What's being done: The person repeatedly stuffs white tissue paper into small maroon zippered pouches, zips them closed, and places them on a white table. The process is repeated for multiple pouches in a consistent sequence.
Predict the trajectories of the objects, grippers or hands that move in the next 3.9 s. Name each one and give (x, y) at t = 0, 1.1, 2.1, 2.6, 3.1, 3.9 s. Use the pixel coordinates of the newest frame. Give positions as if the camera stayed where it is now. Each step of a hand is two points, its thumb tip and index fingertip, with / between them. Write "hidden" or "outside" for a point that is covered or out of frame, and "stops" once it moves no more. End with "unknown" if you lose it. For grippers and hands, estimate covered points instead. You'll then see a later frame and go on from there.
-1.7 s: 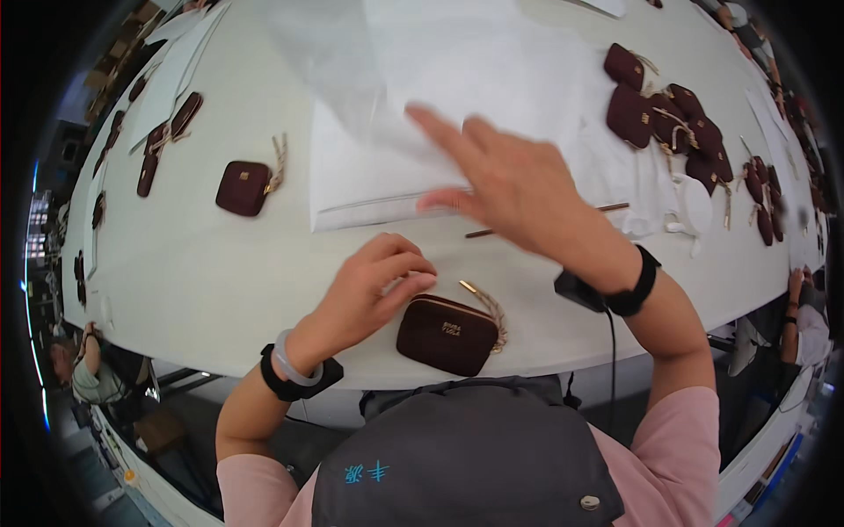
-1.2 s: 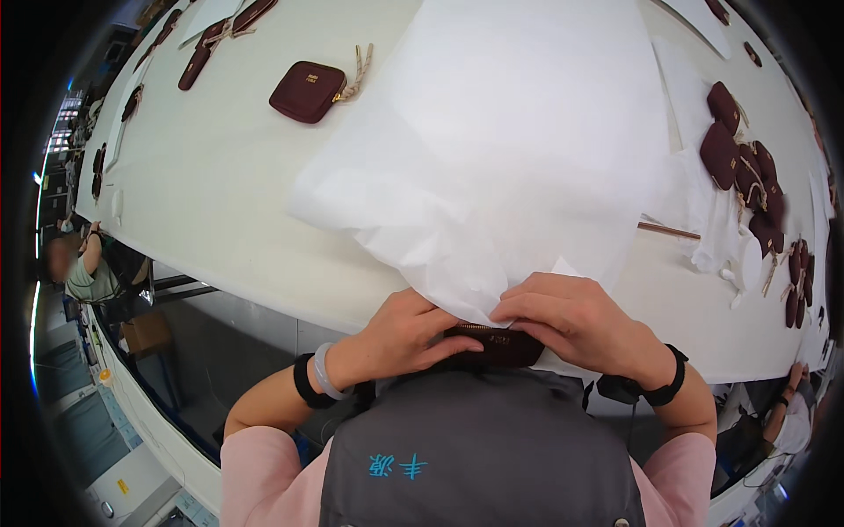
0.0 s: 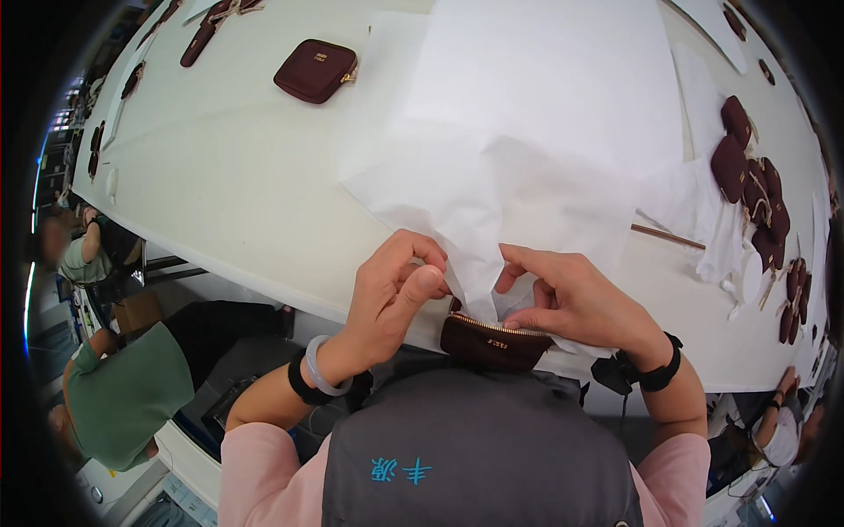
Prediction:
maroon zippered pouch: (494, 345) (510, 362) (510, 351) (502, 352) (499, 344) (497, 345)
white tissue paper sheet: (494, 198) (457, 246) (528, 187) (535, 183) (498, 175) (514, 190)
left hand: (446, 276)/(441, 265) (462, 359)/(478, 348) (501, 307)/(479, 256) (496, 320)/(501, 285) (477, 333)/(486, 312) (462, 337)/(469, 321)
right hand: (513, 324)/(496, 253) (544, 329)/(535, 301) (513, 330)/(496, 320) (555, 368)/(510, 322) (572, 281)/(583, 270) (556, 328)/(537, 315)

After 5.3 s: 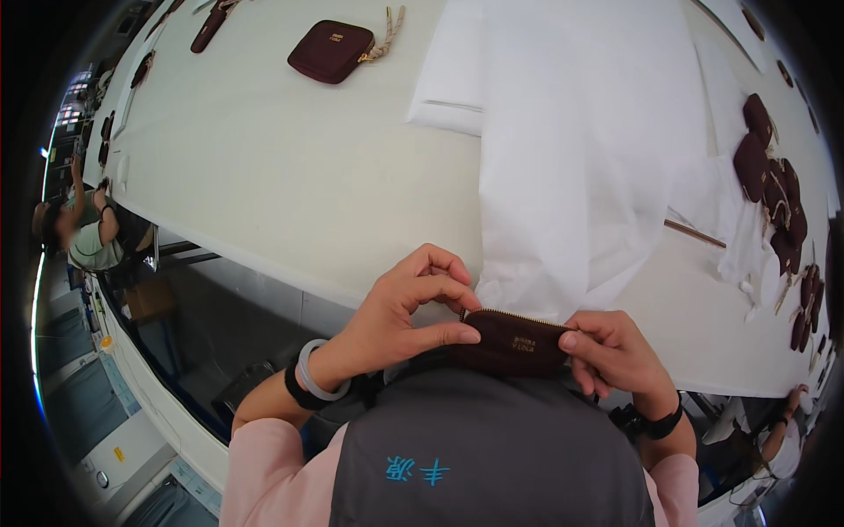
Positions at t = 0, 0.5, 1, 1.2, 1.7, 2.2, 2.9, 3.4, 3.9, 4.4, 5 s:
maroon zippered pouch: (516, 345) (507, 370) (519, 349) (507, 310) (507, 337) (506, 331) (505, 345) (491, 334) (495, 326) (504, 323) (506, 312)
white tissue paper sheet: (561, 184) (515, 202) (533, 184) (523, 152) (545, 185) (507, 184) (535, 197) (524, 193) (546, 171) (534, 187) (538, 158)
left hand: (471, 338)/(473, 312) (489, 344)/(478, 348) (485, 320)/(470, 327) (474, 286)/(458, 292) (474, 328)/(480, 262) (477, 339)/(472, 300) (483, 359)/(482, 313) (448, 315)/(443, 302) (449, 286)/(459, 285) (463, 302)/(456, 296) (475, 294)/(477, 277)
right hand: (559, 334)/(564, 359) (543, 386)/(538, 368) (541, 332)/(563, 350) (583, 269)/(570, 288) (574, 307)/(556, 282) (557, 307)/(547, 296) (543, 355)/(538, 324) (559, 330)/(532, 314) (535, 310)/(539, 309) (533, 320)/(530, 304) (521, 291)/(525, 280)

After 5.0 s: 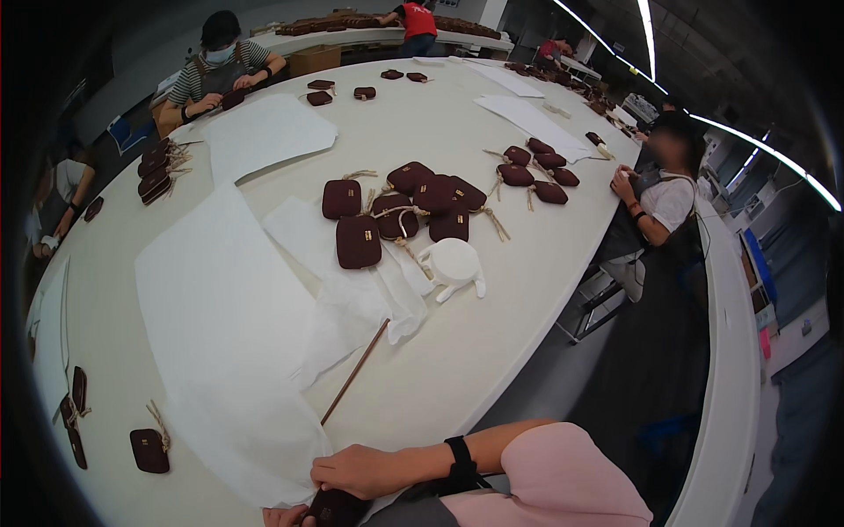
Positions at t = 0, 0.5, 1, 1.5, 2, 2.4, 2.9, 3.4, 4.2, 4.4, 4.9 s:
maroon zippered pouch: (338, 509) (346, 524) (346, 515) (350, 515) (352, 514) (356, 513) (357, 512) (352, 514) (341, 516) (352, 515) (349, 521)
white tissue paper sheet: (257, 435) (292, 440) (297, 445) (283, 455) (278, 446) (297, 454) (285, 458) (294, 455) (293, 458) (304, 455) (283, 458)
left hand: (311, 517)/(304, 510) (322, 518)/(320, 518) (324, 513)/(296, 507) (339, 520)/(301, 502) (316, 524)/(313, 514) (324, 524)/(316, 507) (335, 526)/(333, 516) (332, 519)/(318, 517) (332, 520)/(320, 515) (332, 518)/(324, 513) (326, 517)/(317, 517)
right hand: (329, 493)/(326, 486) (342, 522)/(336, 506) (373, 430)/(370, 423) (328, 465)/(323, 453) (353, 466)/(344, 475) (370, 473)/(353, 479) (362, 478)/(349, 481) (370, 488)/(359, 484) (360, 491)/(354, 484) (355, 489)/(350, 486) (353, 484)/(342, 478)

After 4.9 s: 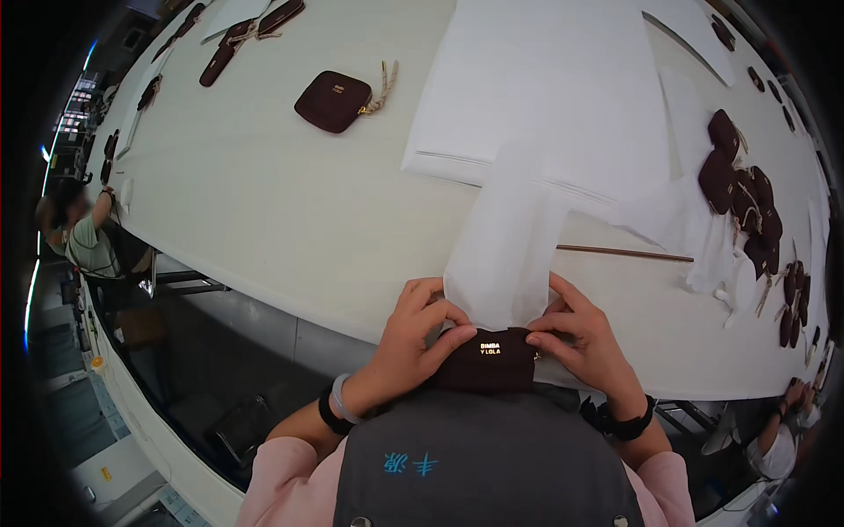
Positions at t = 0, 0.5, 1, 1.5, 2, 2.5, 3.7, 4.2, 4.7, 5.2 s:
maroon zippered pouch: (485, 360) (482, 351) (486, 334) (455, 274) (462, 299) (464, 286) (429, 329) (426, 328) (452, 327) (448, 356)
white tissue paper sheet: (504, 244) (521, 240) (552, 232) (570, 240) (560, 274) (563, 264) (560, 269) (571, 279) (568, 282) (578, 313)
left hand: (470, 334)/(462, 324) (459, 329)/(455, 312) (489, 294)/(486, 272) (469, 269)/(446, 227) (492, 318)/(460, 239) (483, 319)/(445, 207) (470, 351)/(469, 278) (465, 360)/(472, 279) (477, 343)/(479, 276) (463, 385)/(480, 321)
right hand: (532, 336)/(531, 320) (543, 334)/(539, 307) (511, 316)/(508, 290) (532, 320)/(531, 272) (540, 303)/(494, 278) (552, 299)/(500, 286) (525, 386)/(479, 312) (524, 422)/(479, 324) (548, 355)/(524, 322) (506, 376)/(497, 350)

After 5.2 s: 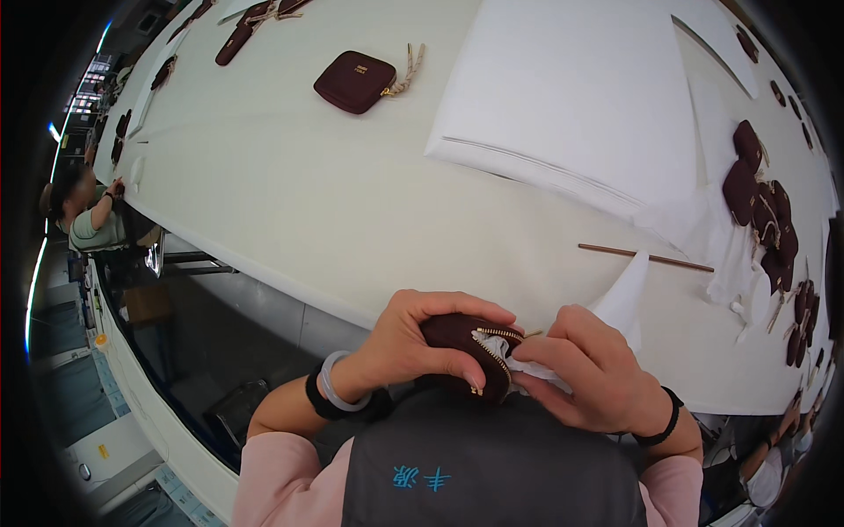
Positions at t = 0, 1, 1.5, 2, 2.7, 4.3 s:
maroon zippered pouch: (471, 353) (480, 364) (465, 343) (464, 338) (411, 258) (474, 223)
white tissue paper sheet: (609, 316) (607, 308) (560, 354) (590, 285) (484, 160) (608, 177)
left hand: (484, 384)/(506, 317) (506, 388)/(525, 332) (490, 363)/(495, 299) (492, 371)/(501, 304) (389, 197)/(417, 187) (503, 238)/(473, 180)
right hand: (529, 378)/(525, 350) (504, 345)/(534, 336) (527, 340)/(518, 329) (499, 318)/(498, 292) (546, 242)/(547, 242) (580, 196)/(575, 151)

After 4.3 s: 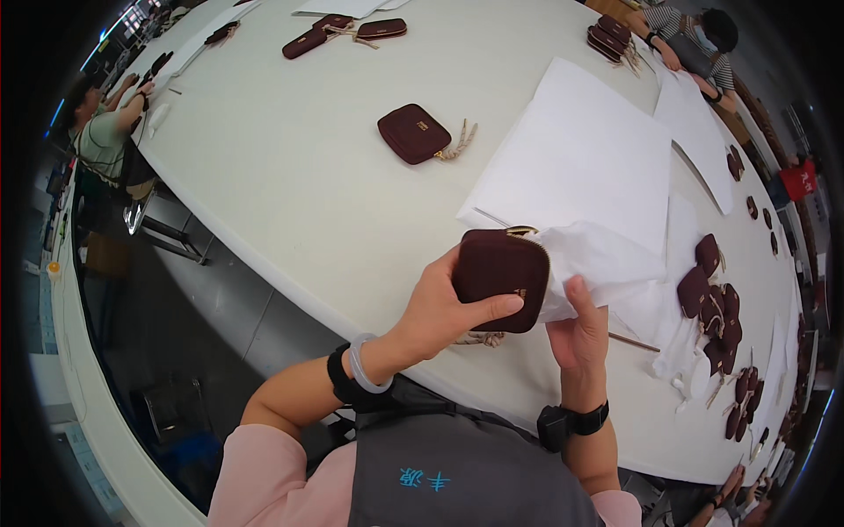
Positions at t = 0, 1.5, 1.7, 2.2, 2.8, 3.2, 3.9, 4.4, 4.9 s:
maroon zippered pouch: (501, 281) (490, 393) (460, 388) (491, 386) (488, 396) (485, 398) (477, 400) (485, 416) (489, 392)
white tissue paper sheet: (596, 267) (535, 338) (530, 359) (525, 310) (510, 326) (507, 338) (499, 330) (512, 347) (512, 319)
left hand: (520, 296)/(501, 249) (476, 378)/(489, 356) (472, 354)/(473, 345) (451, 343)/(465, 309) (452, 398)/(465, 370) (465, 385)/(450, 376) (453, 396)/(452, 372) (473, 400)/(457, 383) (486, 325)/(478, 299)
right hand: (573, 278)/(572, 245) (524, 370)/(521, 333) (532, 368)/(531, 344) (558, 367)/(561, 325) (524, 388)/(528, 366) (514, 421)/(516, 383) (509, 411)/(517, 391) (513, 414)/(520, 409) (539, 343)/(544, 327)

